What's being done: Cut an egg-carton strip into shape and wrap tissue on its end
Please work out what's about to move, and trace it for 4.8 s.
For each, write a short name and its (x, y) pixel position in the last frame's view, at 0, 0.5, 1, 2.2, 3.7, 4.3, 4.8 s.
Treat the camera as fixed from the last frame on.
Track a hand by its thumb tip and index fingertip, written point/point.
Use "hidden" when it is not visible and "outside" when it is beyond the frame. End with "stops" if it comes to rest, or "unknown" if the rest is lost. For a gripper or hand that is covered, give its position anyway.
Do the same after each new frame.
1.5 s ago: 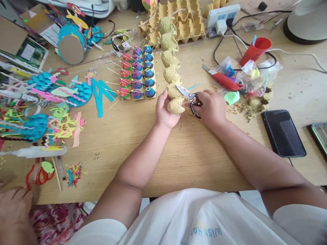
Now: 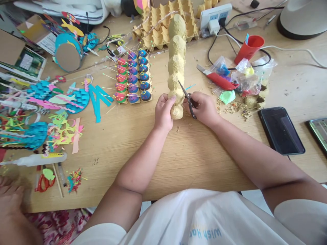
yellow egg-carton strip: (176, 71) (172, 68) (181, 70) (174, 71) (161, 68) (158, 69) (159, 70)
black-handled scissors: (189, 99) (195, 94) (195, 97) (188, 99) (193, 93) (184, 103) (185, 102)
left hand: (171, 89)/(169, 102) (166, 90)/(171, 98) (174, 89)/(183, 95) (161, 90)/(170, 95) (162, 89)/(168, 83) (160, 90)/(165, 84) (161, 91)/(167, 86)
right hand: (180, 103)/(187, 107) (180, 103)/(185, 104) (180, 107)/(186, 104) (186, 105)/(187, 98) (183, 99)/(191, 99) (185, 109)/(185, 103) (187, 106)/(189, 103)

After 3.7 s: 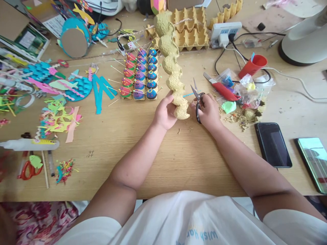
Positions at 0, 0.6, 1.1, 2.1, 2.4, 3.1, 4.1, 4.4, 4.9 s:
yellow egg-carton strip: (172, 71) (169, 71) (170, 72) (169, 71) (169, 71) (166, 72) (165, 73) (172, 73) (195, 85)
black-handled scissors: (198, 99) (188, 107) (189, 105) (196, 103) (192, 107) (190, 109) (191, 109) (196, 105) (233, 108)
left hand: (169, 90)/(176, 86) (168, 91)/(173, 86) (168, 92)/(175, 88) (172, 92)/(175, 87) (172, 92)/(174, 86) (170, 93)/(172, 86) (168, 91)/(171, 88) (169, 89)/(173, 86) (185, 100)/(192, 97)
right hand: (188, 102)/(195, 104) (188, 113)/(189, 107) (190, 110)/(193, 108) (186, 105)/(197, 112) (184, 111)/(198, 117) (181, 114)/(196, 118) (182, 113)/(197, 118) (187, 108)/(197, 117) (224, 121)/(249, 112)

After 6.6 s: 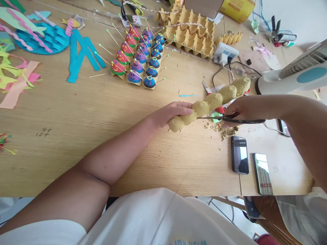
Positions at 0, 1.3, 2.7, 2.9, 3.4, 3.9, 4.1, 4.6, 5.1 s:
yellow egg-carton strip: (207, 105) (194, 79) (194, 91) (189, 82) (183, 68) (178, 59) (174, 62) (168, 77) (166, 75)
black-handled scissors: (227, 118) (216, 149) (207, 102) (205, 102) (193, 105) stops
left hand: (193, 112)/(199, 112) (182, 89)/(187, 93) (188, 93)/(193, 95) (185, 91)/(189, 84) (185, 92)/(182, 77) (187, 100)/(176, 81) (187, 99)/(176, 84) (189, 98)/(178, 76) (187, 97)/(176, 75)
right hand: (219, 129)/(234, 125) (203, 151)/(206, 159) (193, 107)/(192, 108) (195, 104)/(190, 108) (184, 107)/(193, 115) (183, 109)/(193, 116) (182, 110)/(192, 117) (184, 107)/(191, 113) (183, 106)/(191, 115)

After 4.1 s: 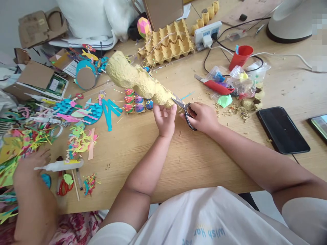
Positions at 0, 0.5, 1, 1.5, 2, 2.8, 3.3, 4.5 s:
yellow egg-carton strip: (151, 87) (154, 98) (153, 97) (153, 99) (153, 99) (155, 99) (153, 96) (154, 93)
black-handled scissors: (186, 108) (187, 106) (188, 106) (187, 106) (187, 107) (187, 106) (191, 102) (202, 122)
left hand: (175, 106)/(164, 98) (176, 104)/(163, 91) (175, 103)/(162, 91) (176, 104)/(162, 91) (176, 104)/(162, 91) (178, 106)/(170, 96) (176, 106)/(167, 93) (174, 105)/(167, 94)
right hand: (181, 114)/(193, 115) (181, 111)/(191, 112) (180, 110)/(193, 114) (179, 110)/(194, 113) (179, 110)/(194, 114) (179, 110)/(194, 113) (184, 105)/(196, 112) (206, 126)/(211, 128)

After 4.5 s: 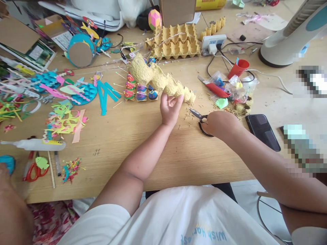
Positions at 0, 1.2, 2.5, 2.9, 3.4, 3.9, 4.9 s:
yellow egg-carton strip: (163, 82) (163, 82) (161, 84) (160, 81) (173, 86) (185, 97) (187, 103)
black-handled scissors: (201, 118) (206, 121) (204, 119) (209, 99) (208, 104) (201, 113) (199, 112)
left hand: (182, 96)/(174, 87) (182, 95)/(173, 93) (182, 93)/(173, 94) (180, 92)/(173, 90) (175, 91)/(178, 89) (176, 88)/(193, 95) (183, 88)/(194, 100)
right hand: (204, 122)/(208, 126) (185, 207)/(121, 214) (214, 127)/(209, 119) (202, 110)/(205, 104) (195, 116)/(202, 101) (197, 115)/(199, 107) (197, 114)/(197, 104)

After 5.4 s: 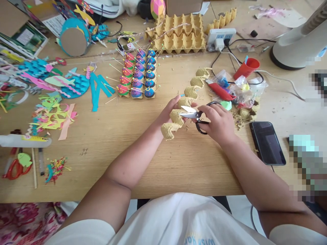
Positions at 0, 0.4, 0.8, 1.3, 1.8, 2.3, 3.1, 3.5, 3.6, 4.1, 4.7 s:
yellow egg-carton strip: (185, 103) (185, 103) (185, 104) (185, 101) (180, 96) (185, 96) (187, 98) (188, 100) (187, 101) (187, 100) (180, 96)
black-handled scissors: (198, 115) (198, 116) (198, 114) (196, 117) (198, 115) (208, 107) (205, 109) (203, 109) (202, 109) (200, 108) (212, 105)
left hand: (178, 90)/(192, 100) (178, 90)/(193, 103) (180, 89)/(193, 104) (179, 88)/(193, 100) (172, 88)/(188, 96) (179, 93)/(188, 100) (187, 99)/(189, 99) (188, 101)/(190, 99) (188, 101)/(189, 99) (187, 101)/(188, 100) (179, 95)/(182, 98)
right hand: (194, 118)/(194, 104) (194, 118)/(195, 105) (196, 117)/(197, 108) (196, 119)/(195, 111) (198, 116)/(198, 111) (196, 109)/(202, 107) (197, 111)/(202, 107) (197, 111)/(200, 107) (196, 111)/(200, 107) (195, 112)/(199, 108) (205, 99)/(206, 105)

